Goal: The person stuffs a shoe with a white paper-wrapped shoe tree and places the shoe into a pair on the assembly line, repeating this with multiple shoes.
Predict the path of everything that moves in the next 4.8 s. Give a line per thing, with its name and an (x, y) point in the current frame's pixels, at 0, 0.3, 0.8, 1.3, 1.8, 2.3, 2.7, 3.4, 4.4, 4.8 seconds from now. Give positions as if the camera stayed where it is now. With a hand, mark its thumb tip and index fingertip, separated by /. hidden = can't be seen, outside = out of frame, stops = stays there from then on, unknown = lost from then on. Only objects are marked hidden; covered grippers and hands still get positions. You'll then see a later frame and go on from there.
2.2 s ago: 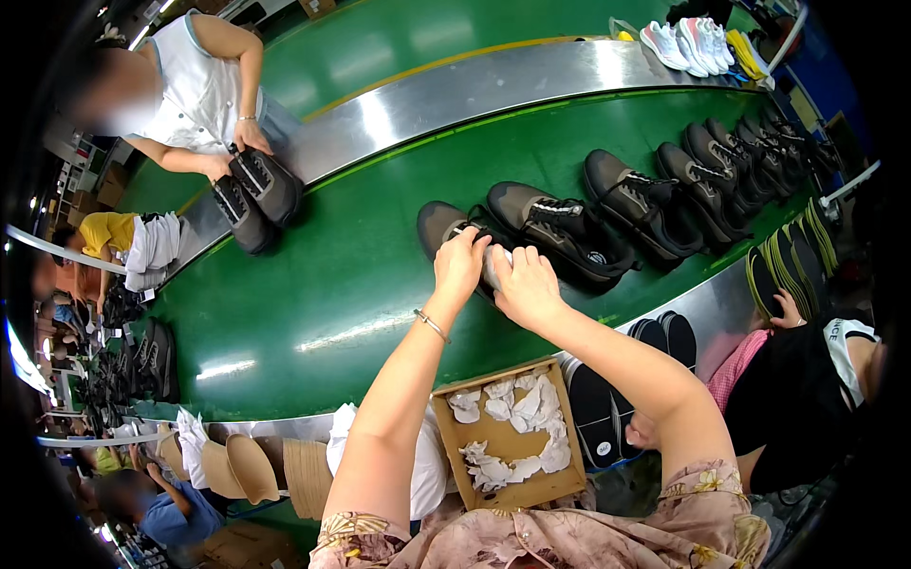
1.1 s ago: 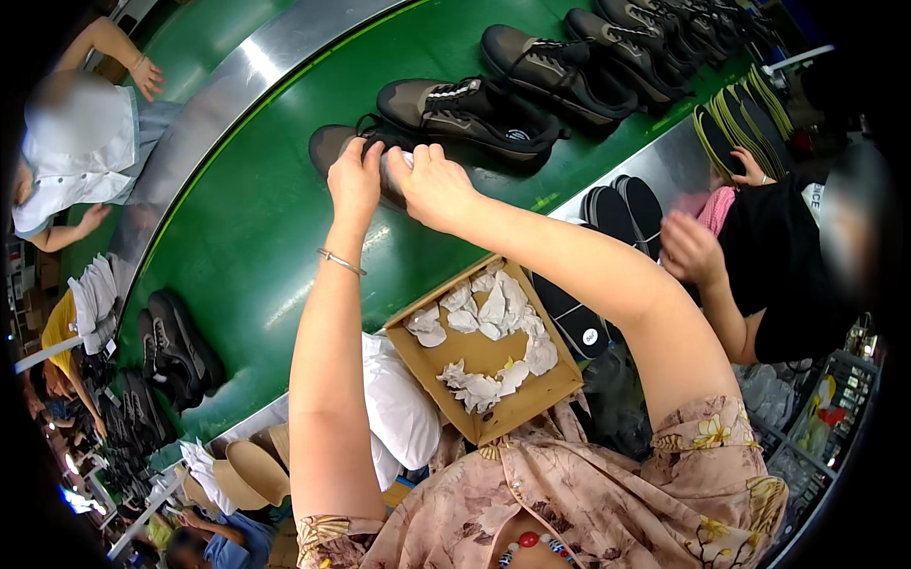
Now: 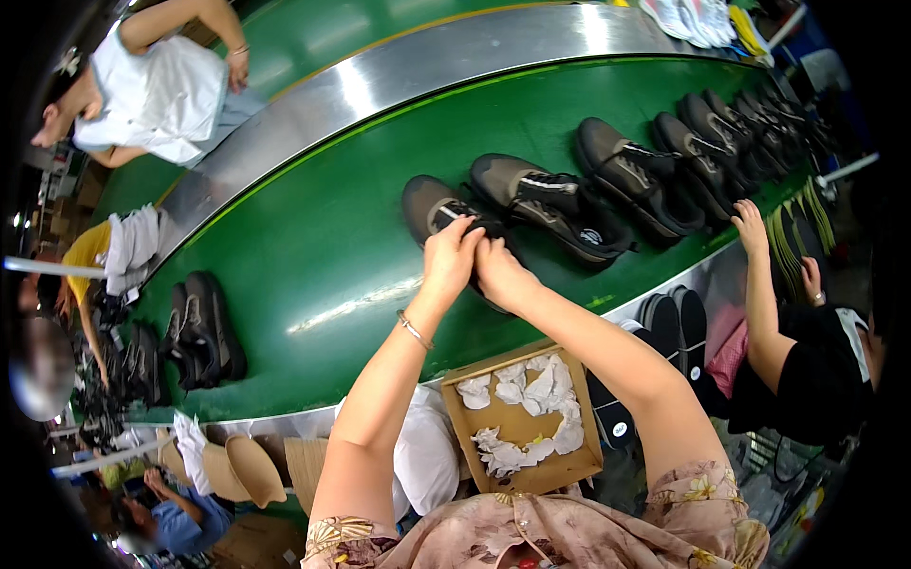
black and olive sneaker: (455, 232) (451, 236) (441, 278) stops
black and olive sneaker: (549, 206) (549, 206) (549, 206) (549, 206) (549, 206) (549, 206) (549, 206) (549, 206) (507, 200) (498, 196)
white paper-wrapped shoe tree: hidden hidden (412, 465) (428, 440) (450, 449) (467, 447) (456, 473) (578, 319) (542, 219) (528, 225)
left hand: (477, 230)/(471, 217) (477, 225)/(470, 214) (335, 403)/(311, 377) (400, 461)/(371, 440) (416, 437)/(430, 435) (411, 436)/(402, 418) (429, 490)/(434, 440) (547, 295)/(567, 295) (541, 191)/(527, 186) (531, 190)/(519, 188)
right hand: (486, 267)/(482, 240) (487, 263)/(485, 232) (446, 504)/(460, 470) (436, 493)/(466, 463) (462, 501)/(481, 460) (478, 500)/(500, 464) (492, 523)/(517, 499) (588, 377)/(620, 344) (544, 243)/(556, 219) (507, 231)/(518, 218)

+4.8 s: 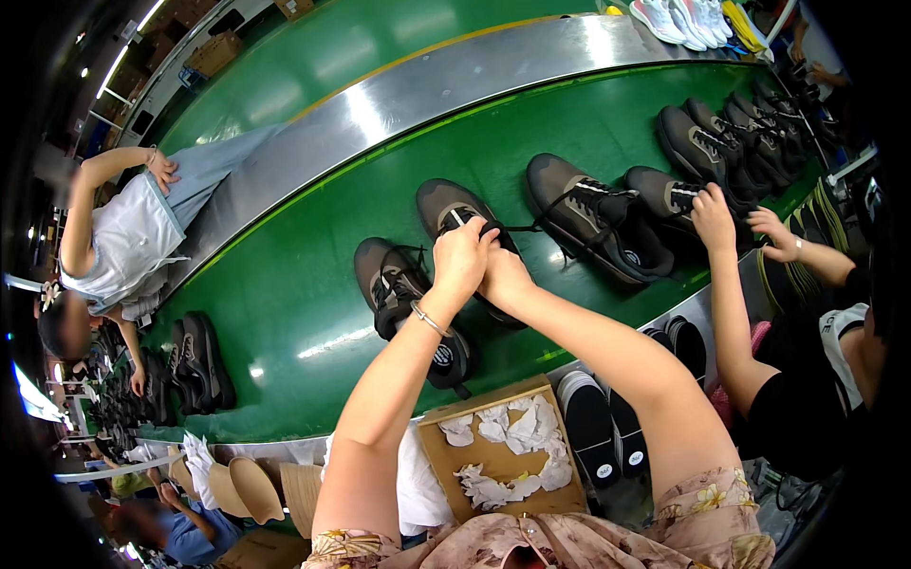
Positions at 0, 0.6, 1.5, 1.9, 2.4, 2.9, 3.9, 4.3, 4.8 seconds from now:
black and olive sneaker: (467, 239) (460, 255) (439, 263) stops
black and olive sneaker: (598, 218) (598, 218) (598, 218) (598, 218) (598, 218) (598, 218) (543, 221) (538, 222) (541, 233)
white paper-wrapped shoe tree: (483, 268) (448, 277) stops
white paper-wrapped shoe tree: hidden hidden (358, 480) (345, 499) (365, 491) (564, 384) (568, 254) (561, 248) (551, 270)
left hand: (494, 233)/(483, 230) (476, 253)/(456, 221) (368, 500)/(350, 484) (345, 502)/(353, 490) (336, 482)/(366, 457) (562, 370)/(560, 354) (565, 225)/(555, 220) (564, 226)/(554, 223) (560, 232)/(552, 226)
right hand: (477, 273)/(490, 259) (489, 276)/(500, 243) (377, 529)/(395, 500) (363, 546)/(376, 517) (381, 538)/(425, 503) (571, 429)/(611, 390) (573, 282)/(585, 254) (558, 271)/(574, 242) (552, 259)/(557, 240)

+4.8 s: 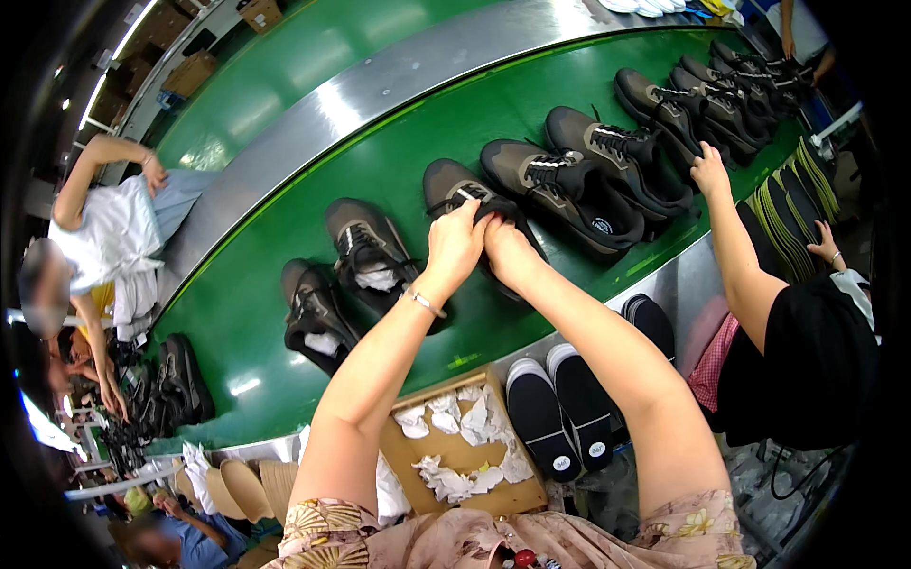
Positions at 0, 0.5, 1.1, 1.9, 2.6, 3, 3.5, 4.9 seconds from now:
black and olive sneaker: (477, 216) (430, 266) stops
white paper-wrapped shoe tree: hidden hidden (352, 449) (352, 449) (352, 449) (352, 449) (352, 455) (303, 516)
left hand: (490, 213)/(482, 209) (428, 300)/(388, 253) (381, 487)/(364, 471) (365, 485)/(341, 470) (367, 486)/(342, 471) (355, 486)/(332, 473) (350, 486)/(334, 472) (267, 535)/(290, 499)
right hand: (491, 242)/(497, 222) (524, 427)/(520, 407) (401, 480)/(386, 464) (384, 505)/(370, 487) (375, 511)/(364, 491) (379, 507)/(372, 484) (365, 510)/(373, 476) (336, 565)/(331, 522)

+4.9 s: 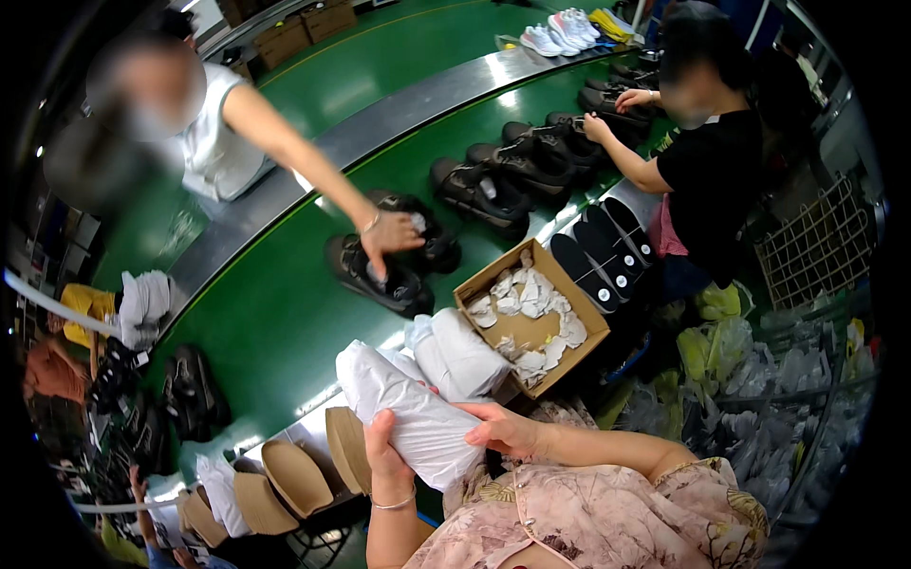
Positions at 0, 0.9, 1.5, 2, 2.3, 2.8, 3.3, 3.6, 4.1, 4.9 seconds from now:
black and olive sneaker: (521, 169) (521, 169) (521, 169) (521, 169) (521, 169) (521, 169) (521, 169) (521, 169) (490, 170) (478, 179)
white paper-wrapped shoe tree: (408, 413) (532, 251) (409, 400) (397, 394) stops
white paper-wrapped shoe tree: (468, 350) (468, 350) (468, 350) (468, 350) (468, 350) (442, 346) (484, 284) (565, 198) (518, 177) (504, 189)
left hand: (386, 414)/(400, 379) (529, 238)/(527, 234) (404, 413)/(371, 417) (430, 412)/(387, 409) (487, 411)/(457, 385) (419, 383)/(424, 365) (482, 275)/(476, 271) (540, 194)/(515, 197) (505, 168)/(498, 165) (500, 171)/(497, 170)
right hand: (468, 437)/(439, 412) (575, 285)/(571, 249) (452, 442)/(444, 385) (488, 400)/(472, 375) (484, 390)/(460, 364) (487, 380)/(461, 362) (547, 319)/(549, 254) (591, 212)/(601, 194) (529, 191)/(526, 175) (506, 194)/(505, 189)

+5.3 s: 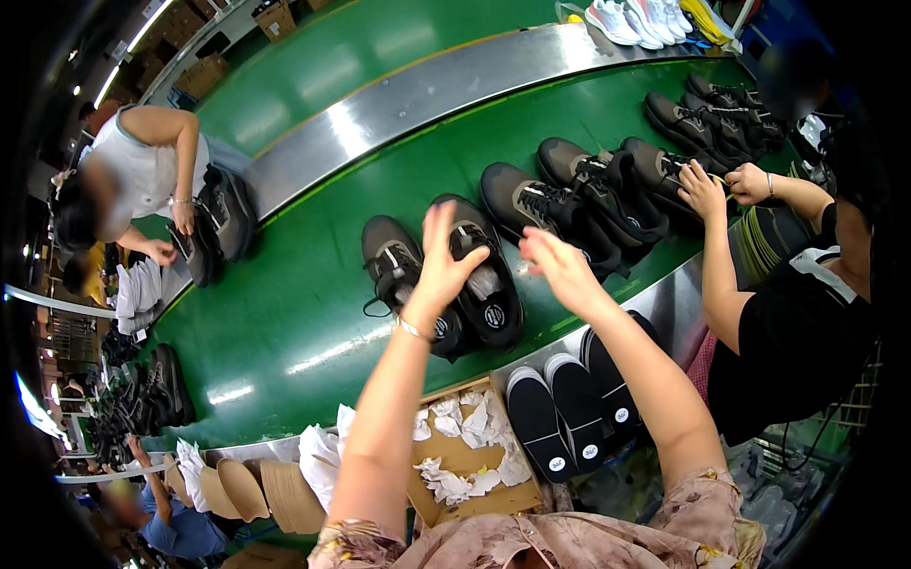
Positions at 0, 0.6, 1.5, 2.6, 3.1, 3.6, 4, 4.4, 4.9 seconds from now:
black and olive sneaker: (477, 267) (473, 270) (445, 281) stops
black and olive sneaker: (548, 216) (548, 216) (548, 216) (548, 216) (548, 216) (494, 214) (499, 223) stops
white paper-wrapped shoe tree: (320, 461) (320, 461) (329, 476) (303, 493) (425, 405) (593, 286) (526, 244) hidden hidden
left hand: (483, 247)/(455, 215) (429, 236)/(468, 240) (327, 505)/(309, 491) (267, 501)/(290, 478) (414, 410)/(409, 381) (540, 238)/(508, 207) (525, 221)/(516, 213) (521, 222)/(513, 217) (520, 228)/(509, 224)
right hand: (527, 250)/(523, 234) (491, 215)/(486, 220) (393, 534)/(391, 524) (319, 542)/(326, 502) (448, 473)/(490, 423) (618, 320)/(642, 281) (542, 259)/(541, 229) (535, 261)/(532, 236) (519, 254)/(518, 237)

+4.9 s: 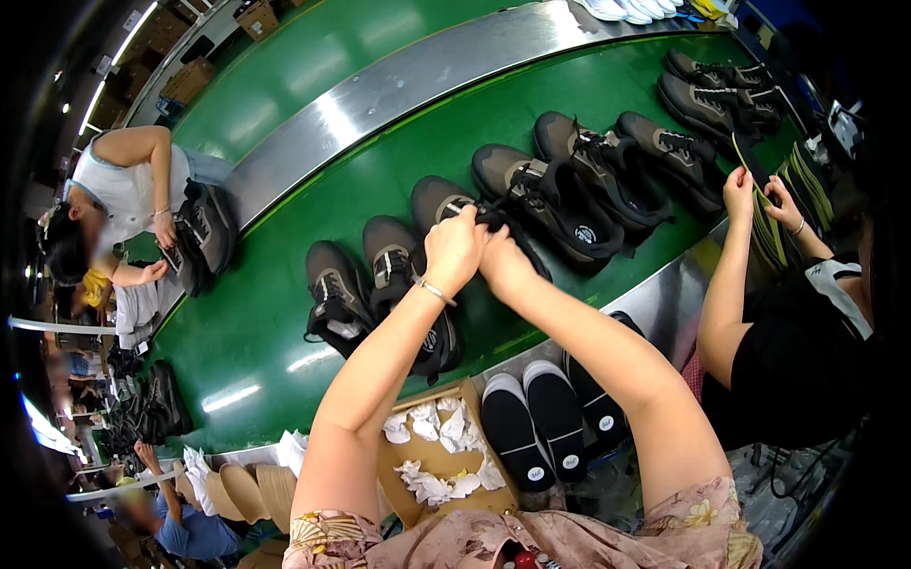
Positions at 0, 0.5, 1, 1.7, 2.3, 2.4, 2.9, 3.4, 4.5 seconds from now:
black and olive sneaker: (465, 223) (454, 227) (457, 278) (450, 262) stops
black and olive sneaker: (545, 203) (545, 203) (545, 203) (545, 203) (545, 203) (545, 203) (545, 203) (545, 203) (489, 201)
white paper-wrapped shoe tree: (344, 456) (344, 456) (344, 456) (371, 447) (365, 453) (360, 459) (350, 463) (456, 392) (513, 220)
left hand: (486, 225)/(475, 221) (477, 235)/(468, 223) (377, 281)/(341, 233) (375, 494)/(366, 482) (364, 492)/(352, 475) (353, 493)/(349, 479) (327, 523)/(342, 504) (425, 408)/(449, 384) (492, 197)/(487, 187)
right hand: (491, 250)/(489, 232) (493, 255)/(497, 239) (465, 288)/(476, 275) (379, 502)/(395, 477) (372, 524)/(377, 507) (366, 531)/(371, 515) (357, 534)/(393, 508) (452, 490)/(499, 448) (530, 245)/(541, 213)

